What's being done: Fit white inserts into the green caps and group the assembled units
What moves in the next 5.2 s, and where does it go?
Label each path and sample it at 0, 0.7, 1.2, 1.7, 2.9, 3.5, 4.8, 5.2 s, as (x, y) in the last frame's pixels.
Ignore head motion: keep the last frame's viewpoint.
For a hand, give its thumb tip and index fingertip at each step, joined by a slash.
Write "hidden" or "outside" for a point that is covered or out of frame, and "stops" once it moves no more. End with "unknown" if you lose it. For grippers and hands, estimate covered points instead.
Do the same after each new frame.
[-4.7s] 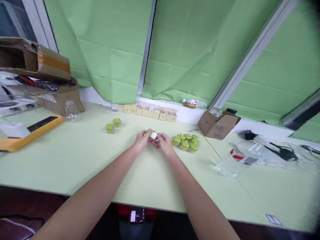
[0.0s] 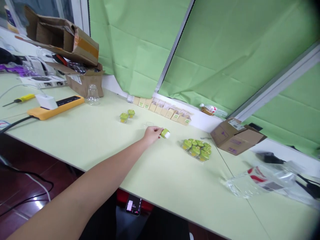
white insert: (167, 135) (167, 136) (167, 136) (167, 134) (169, 137) (166, 136) (170, 133) (172, 142)
left hand: (163, 128)/(163, 132) (163, 129)/(163, 133) (163, 129)/(164, 133) (163, 128)/(164, 132) (166, 137)/(170, 132) (162, 134)/(167, 133) (162, 130)/(163, 132) (161, 130)/(162, 131)

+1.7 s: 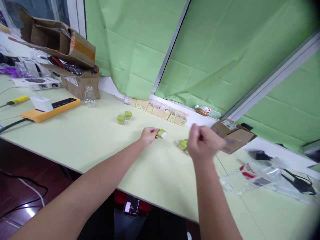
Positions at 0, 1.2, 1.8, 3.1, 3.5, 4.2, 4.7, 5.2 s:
white insert: (164, 135) (165, 138) (163, 137) (167, 133) (169, 142) hidden hidden hidden
left hand: (160, 129)/(161, 132) (162, 138)/(166, 133) (159, 134)/(164, 133) (159, 131)/(160, 133) (158, 131)/(159, 131) (162, 133)/(163, 136) (163, 133)/(162, 137) (165, 130)/(166, 139)

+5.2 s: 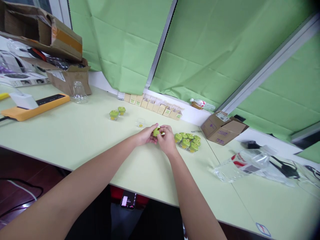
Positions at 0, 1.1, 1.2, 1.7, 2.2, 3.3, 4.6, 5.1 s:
white insert: hidden (161, 138) (161, 138) (161, 138) (161, 138) (156, 140) (153, 140) (153, 140)
left hand: (159, 124)/(160, 133) (160, 131)/(156, 126) (158, 134)/(155, 128) (155, 138)/(153, 136) (156, 135)/(155, 131) (155, 130)/(153, 130) (156, 132)/(157, 135) (156, 132)/(156, 135)
right hand: (158, 132)/(158, 133) (167, 129)/(164, 129) (166, 129)/(163, 130) (167, 129)/(165, 131) (165, 130)/(166, 131) (158, 137)/(160, 135) unknown

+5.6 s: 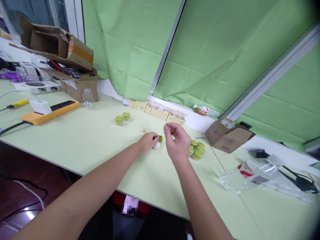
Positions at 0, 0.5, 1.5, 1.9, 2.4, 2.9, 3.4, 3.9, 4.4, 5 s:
green cap: (159, 138) (157, 136) (165, 134) stops
right hand: (166, 133)/(164, 130) (162, 138)/(159, 136) (166, 136)/(166, 135) (165, 137)/(165, 135) (166, 136)/(165, 135) (165, 137)/(164, 135) (166, 137)/(166, 135) (166, 136)/(165, 134) stops

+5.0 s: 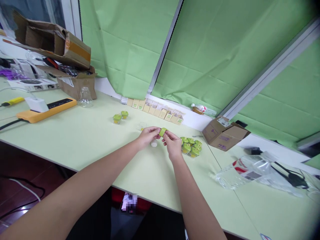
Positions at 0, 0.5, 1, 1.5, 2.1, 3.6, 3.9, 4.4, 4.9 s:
green cap: (162, 132) (161, 133) (160, 135) (162, 132) (155, 127) (157, 130) stops
white insert: (154, 143) (154, 143) (154, 143) (154, 143) (162, 138) (161, 132) stops
left hand: (162, 130)/(162, 131) (161, 131)/(160, 132) (161, 133)/(160, 132) (161, 129)/(162, 130) (154, 124)/(153, 126) (157, 126)/(157, 128) stops
right hand: (163, 133)/(163, 131) (161, 133)/(165, 131) (160, 134)/(161, 132) (163, 131)/(164, 127) (157, 137)/(159, 133) (160, 133)/(163, 130) stops

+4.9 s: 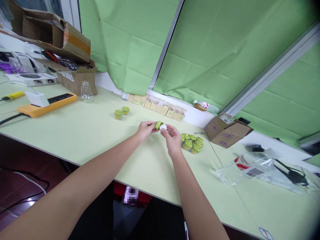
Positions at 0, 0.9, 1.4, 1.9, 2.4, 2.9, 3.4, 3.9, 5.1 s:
right hand: (163, 129)/(165, 126) (163, 129)/(165, 124) (162, 129)/(164, 125) (161, 131)/(164, 126) (160, 131)/(162, 125) (160, 129)/(164, 124) (166, 126)/(165, 126) (165, 127)/(166, 126) (106, 221)/(116, 222)

